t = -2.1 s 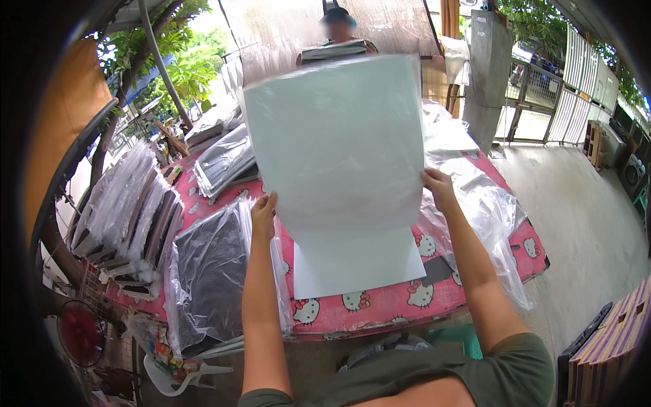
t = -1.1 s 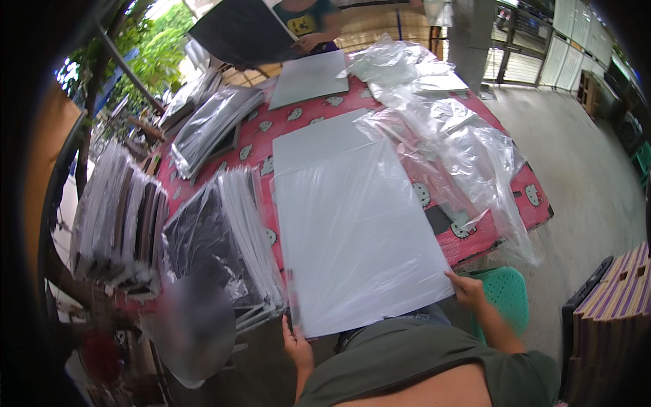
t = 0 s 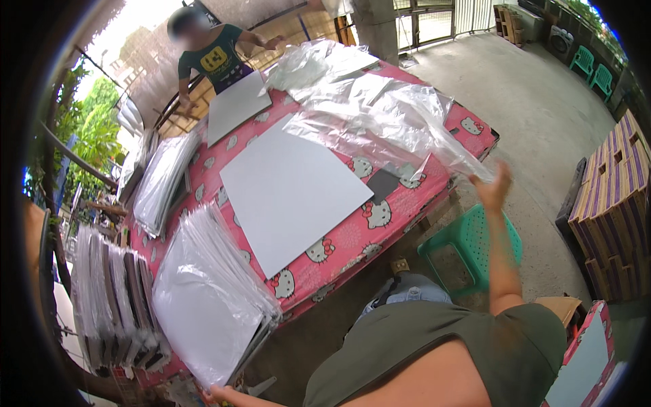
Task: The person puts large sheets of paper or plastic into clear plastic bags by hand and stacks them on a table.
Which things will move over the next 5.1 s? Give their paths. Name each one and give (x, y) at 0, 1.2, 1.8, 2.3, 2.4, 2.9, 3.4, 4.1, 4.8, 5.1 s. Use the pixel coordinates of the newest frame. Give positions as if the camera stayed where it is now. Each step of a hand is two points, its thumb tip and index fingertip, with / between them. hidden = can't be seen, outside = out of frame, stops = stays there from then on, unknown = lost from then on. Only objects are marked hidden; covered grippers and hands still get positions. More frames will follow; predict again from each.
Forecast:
clear plastic bag: (417, 127) (372, 248) (383, 246) (366, 247) (375, 244) (380, 224) (378, 231) (315, 265) (310, 235) (313, 235)
left hand: (204, 381)/(204, 382) (333, 235)/(335, 240) (335, 272)/(341, 266) (312, 281)/(316, 262) (293, 298)/(304, 283) (302, 297)/(306, 283) (313, 291)/(313, 282) (227, 294)/(235, 274) (260, 266)/(265, 269) (266, 263)/(267, 270)
right hand: (474, 173)/(498, 160) (364, 206)/(362, 197) (395, 230)/(386, 232) (406, 194)/(391, 193) (407, 212)/(393, 216) (409, 186)/(399, 180) (401, 209)/(396, 207) (407, 263)/(407, 261) (371, 196)/(372, 186) (366, 191)/(367, 188)

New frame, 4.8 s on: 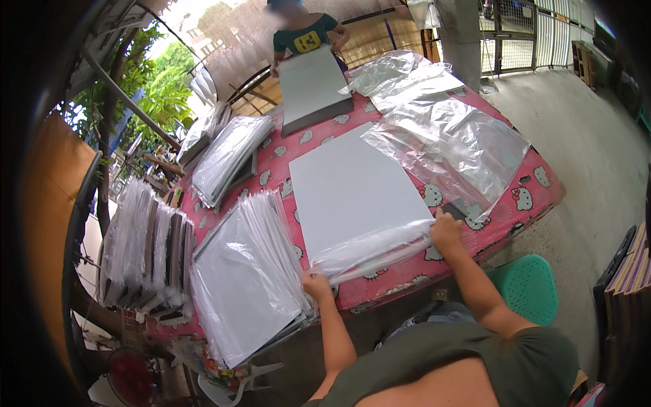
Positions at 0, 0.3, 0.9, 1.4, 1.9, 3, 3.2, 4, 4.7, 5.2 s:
large white and black sheet: (356, 198) (356, 203) (380, 260) (316, 155) (335, 156) (381, 247) (381, 245) (329, 254) (237, 292) (245, 283)
clear plastic bag: (371, 251) (375, 251) (399, 325) (289, 91) (322, 118) (375, 227) (376, 223) (329, 248) (238, 288) (247, 279)
left hand: (312, 264)/(316, 267) (318, 263)/(316, 268) (330, 340)/(331, 337) (176, 180)/(178, 169) (259, 194)/(255, 193) (366, 299)/(344, 271) (315, 267)/(302, 254) (290, 330)/(292, 332) (220, 359)/(207, 365) (432, 209)/(426, 182)
right hand: (437, 225)/(441, 215) (434, 219)/(435, 216) (466, 289)/(467, 277) (407, 43)/(412, 51) (408, 100)/(416, 87) (478, 249)/(465, 237) (490, 245)/(479, 230) (440, 310)/(431, 303) (382, 229)/(384, 207) (437, 190)/(436, 180)

